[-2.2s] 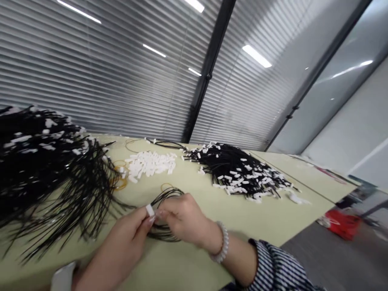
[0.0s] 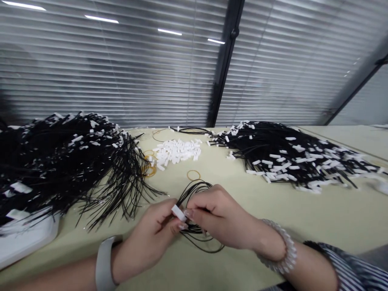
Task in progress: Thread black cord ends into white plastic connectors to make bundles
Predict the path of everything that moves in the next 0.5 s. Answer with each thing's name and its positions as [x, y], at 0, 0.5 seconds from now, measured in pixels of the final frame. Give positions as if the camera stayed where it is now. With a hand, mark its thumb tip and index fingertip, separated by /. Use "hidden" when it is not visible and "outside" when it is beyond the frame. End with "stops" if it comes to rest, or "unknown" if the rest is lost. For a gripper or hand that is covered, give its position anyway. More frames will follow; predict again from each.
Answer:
small bundle of black cords: [195, 230] [214, 166]
white plastic connector: [178, 213] [262, 104]
left hand: [185, 215]/[181, 226] [171, 170]/[171, 179]
right hand: [189, 210]/[196, 226] [263, 103]/[247, 114]

